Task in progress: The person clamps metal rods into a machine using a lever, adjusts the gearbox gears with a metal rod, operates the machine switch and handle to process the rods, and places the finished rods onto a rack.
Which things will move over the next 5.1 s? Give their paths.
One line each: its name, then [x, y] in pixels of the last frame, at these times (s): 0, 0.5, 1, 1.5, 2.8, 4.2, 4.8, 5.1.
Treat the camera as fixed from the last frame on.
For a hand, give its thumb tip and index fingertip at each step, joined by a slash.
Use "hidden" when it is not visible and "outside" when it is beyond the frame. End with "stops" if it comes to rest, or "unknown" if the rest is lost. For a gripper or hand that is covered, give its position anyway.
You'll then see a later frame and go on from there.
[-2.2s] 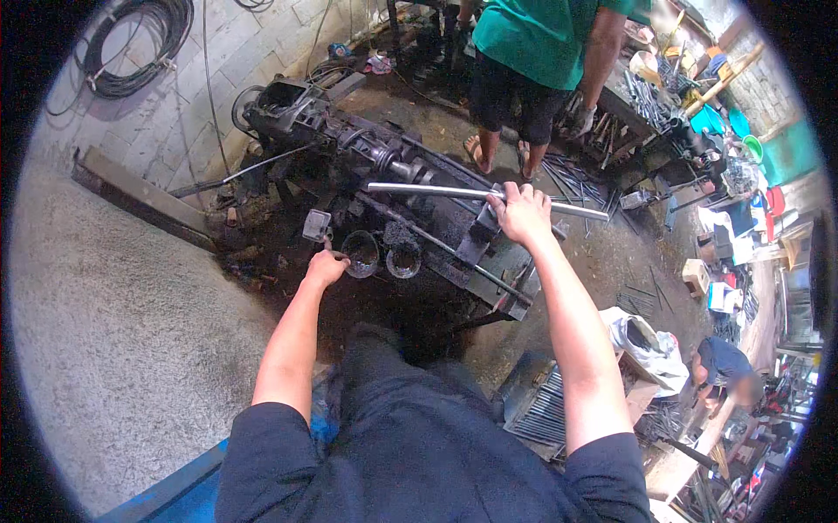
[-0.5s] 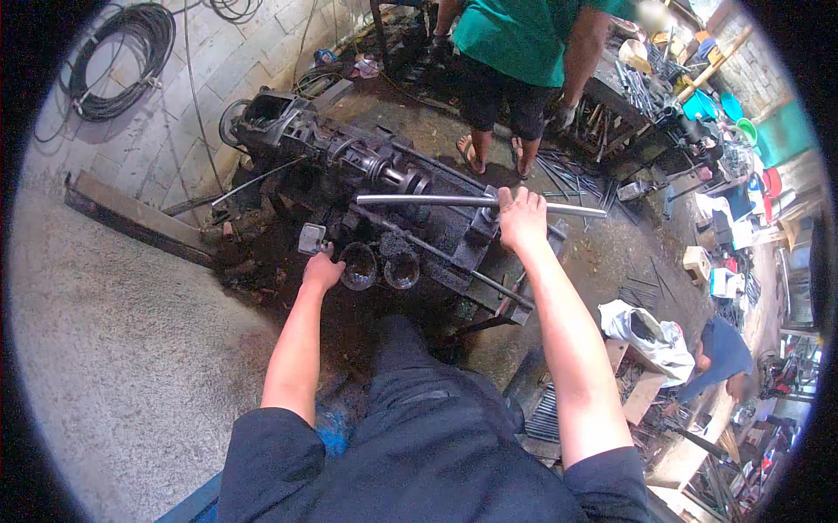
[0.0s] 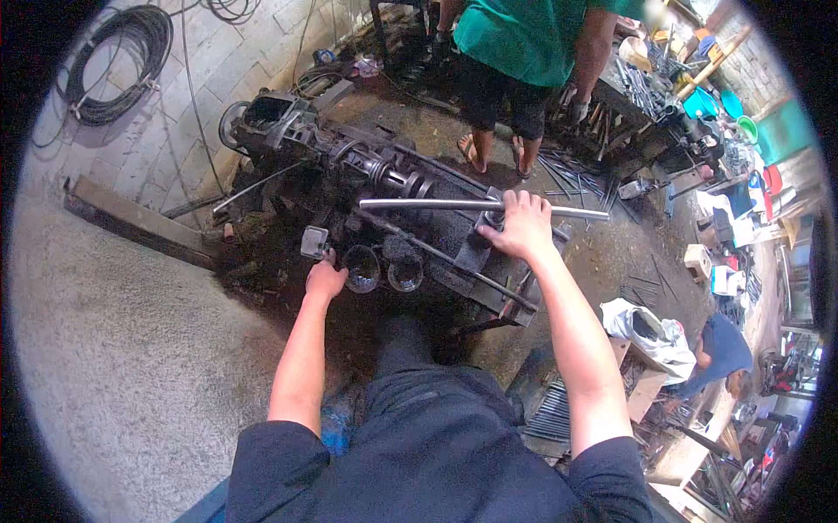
long steel handle bar: [484, 205] [479, 213] [478, 215] [478, 212] [473, 213] stops
left hand: [344, 274]/[329, 253] [329, 264]/[321, 254] [333, 265]/[324, 260] [332, 268]/[326, 261] [333, 268]/[328, 258] [337, 265]/[329, 261] [333, 271]/[325, 267] [333, 276]/[326, 269]
right hand: [491, 225]/[509, 201] [492, 197]/[504, 206] [494, 198]/[509, 203] [496, 195]/[510, 199] [491, 197]/[501, 192] stops

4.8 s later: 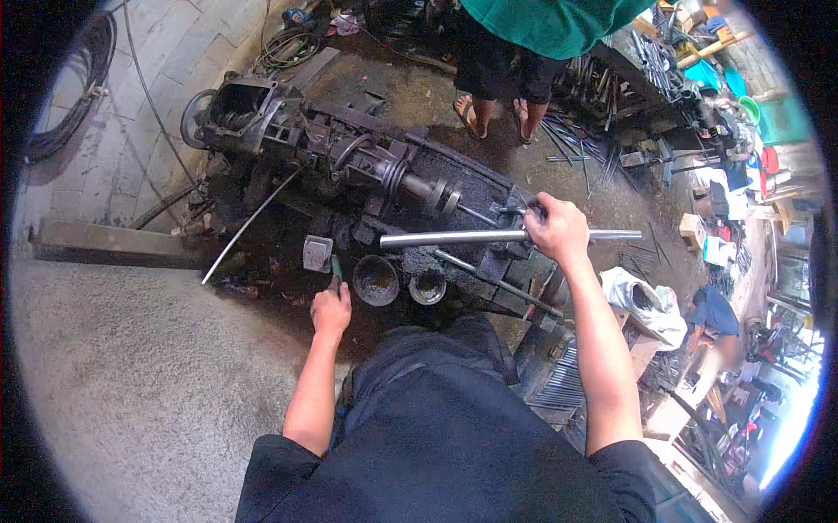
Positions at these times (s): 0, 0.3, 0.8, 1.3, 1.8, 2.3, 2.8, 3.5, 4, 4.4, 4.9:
long steel handle bar: [511, 235] [510, 237] [509, 236] [514, 231] [513, 215] stops
green switch lever: [337, 268] [336, 271] [335, 271] [338, 277] [351, 286] stops
thin metal rod: [247, 222] [247, 222] [247, 222] [247, 222] [275, 222] [196, 180] [227, 165] [234, 91] [253, 79] stops
sliding vise carriage: [501, 254] [502, 252] [503, 252] [506, 253] [496, 223] stops
left hand: [345, 287]/[334, 279] [346, 292]/[335, 282] [340, 293]/[332, 284] [345, 306]/[339, 303] [262, 223]/[288, 241] [196, 111]/[197, 105] [221, 110]/[222, 87] [220, 110]/[215, 85] [221, 111]/[215, 87] [215, 124]/[205, 100] [216, 108]/[210, 86]
right hand: [530, 215]/[537, 206] [530, 214]/[538, 206] [527, 212]/[535, 208] [521, 211]/[525, 208] [295, 225]/[307, 218] [214, 176]/[222, 170] [242, 159]/[248, 159] [252, 106]/[257, 108] [279, 85]/[282, 86] [270, 99]/[274, 99] [276, 90]/[280, 92]

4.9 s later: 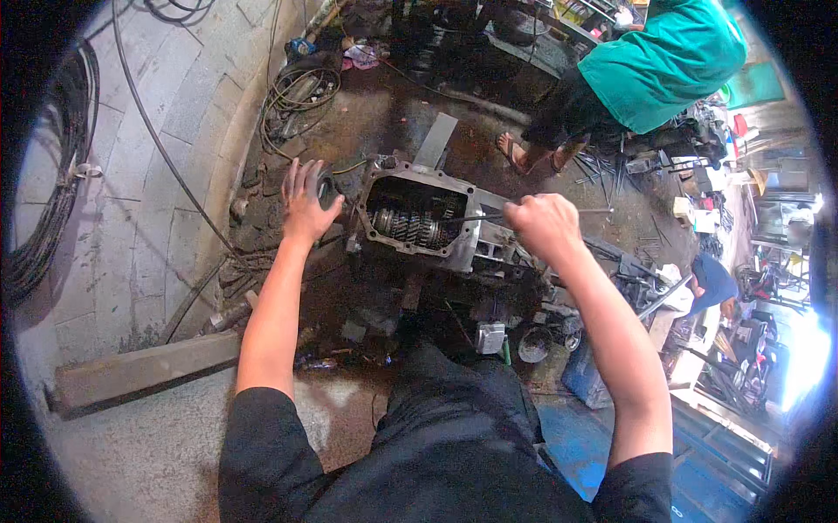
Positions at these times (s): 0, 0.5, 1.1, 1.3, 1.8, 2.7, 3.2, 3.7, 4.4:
thin metal rod: [524, 214] [500, 213] [505, 200] [473, 212] [521, 177] [528, 241] [531, 226] [494, 246] [528, 226]
left hand: [338, 196]/[320, 164] [335, 216]/[315, 183] [340, 194]/[330, 161] [341, 193]/[334, 161] [342, 196]/[330, 163] [339, 199]/[329, 172] [338, 196]/[326, 168] [338, 207]/[329, 179] [334, 193]/[320, 159]
right hand: [519, 217]/[520, 218] [477, 214]/[484, 218] [473, 215]/[484, 221] [456, 213]/[468, 224] [517, 182]/[517, 181] [512, 244]/[517, 243] [524, 229]/[526, 229] [488, 249]/[491, 251] [513, 237]/[517, 240]

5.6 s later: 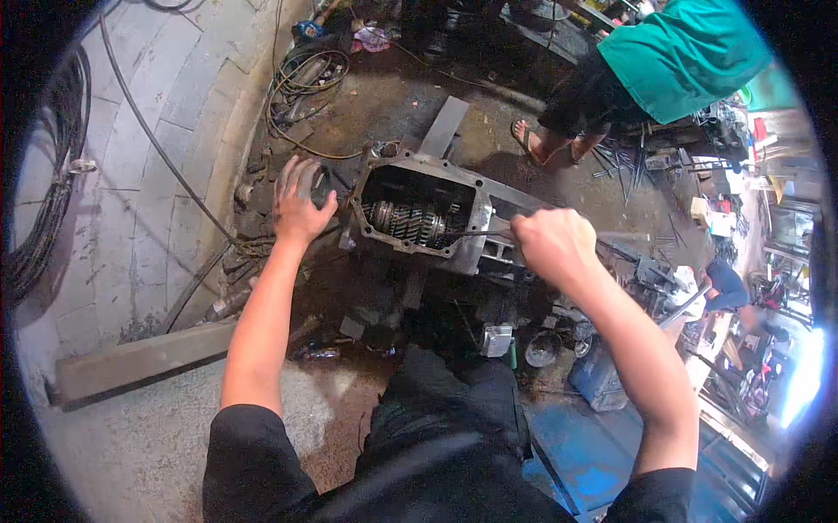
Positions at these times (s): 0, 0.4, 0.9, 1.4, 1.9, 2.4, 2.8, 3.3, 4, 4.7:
long steel handle bar: [681, 310] [681, 310] [681, 310] [681, 310] [681, 310] [681, 310] [662, 309] [669, 308] [657, 292] [661, 296]
green switch lever: [513, 354] [513, 354] [513, 354] [513, 354] [513, 354] [513, 354] [509, 360] [536, 365] stops
thin metal rod: [547, 234] [552, 254] [525, 290] [556, 384] [566, 392] [532, 376] stops
sliding vise carriage: [652, 293] [652, 293] [652, 293] [652, 293] [652, 293] [652, 293] [640, 318] [643, 321] [635, 306] [635, 310]
left hand: [330, 193]/[316, 163] [330, 195]/[315, 167] [327, 183]/[318, 151] [343, 194]/[343, 180] [516, 344]/[525, 323] [494, 340]/[471, 320] [487, 351]/[493, 348] [523, 363]/[499, 356] [539, 356]/[503, 350] [540, 357]/[505, 347]
right hand: [528, 239]/[533, 242] [534, 251]/[535, 254] [520, 285]/[519, 269] [532, 364]/[534, 344] [526, 330]/[517, 321] [609, 336]/[617, 311] [663, 298]/[662, 292] [663, 300]/[663, 289] [665, 292]/[662, 274] [652, 295]/[652, 277]

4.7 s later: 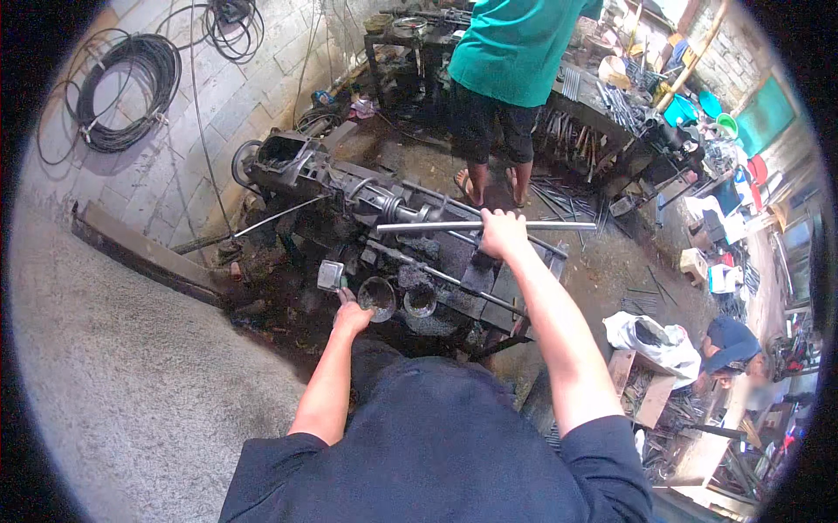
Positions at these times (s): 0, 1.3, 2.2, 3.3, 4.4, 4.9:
left hand: [374, 310]/[340, 287] [364, 308]/[345, 300] [366, 317]/[345, 303] [363, 319]/[344, 304] [356, 316]/[340, 296] [354, 311]/[342, 286]
right hand: [487, 234]/[487, 217] [499, 233]/[491, 227] [493, 247]/[497, 239] [492, 248]/[495, 233] [510, 242]/[507, 227] [509, 242]/[510, 225]

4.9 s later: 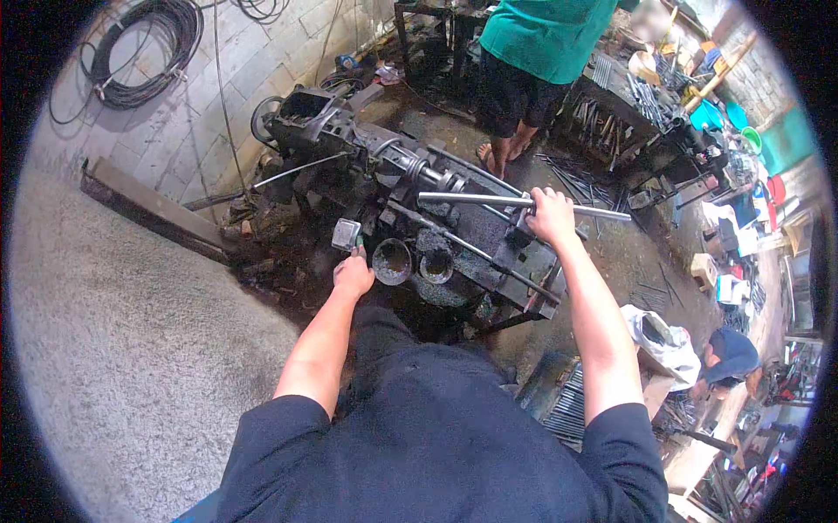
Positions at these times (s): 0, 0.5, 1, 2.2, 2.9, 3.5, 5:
long steel handle bar: [524, 203] [531, 208] [535, 213] [527, 216] [532, 221] [558, 243] [575, 239]
sliding vise carriage: [513, 243] [519, 242] [522, 247] [525, 242] [528, 241] [561, 259] [568, 256]
left hand: [369, 271]/[359, 245] [366, 258]/[361, 255] [371, 253]/[364, 253] [378, 260]/[365, 267] [379, 267]/[365, 271] [504, 248]/[480, 243] [500, 238]/[495, 233]
right hand: [533, 214]/[536, 198] [545, 216]/[546, 200] [552, 222]/[549, 204] [537, 223]/[531, 211] [539, 228]/[536, 219] [607, 249]/[610, 246] [605, 229]/[615, 236]

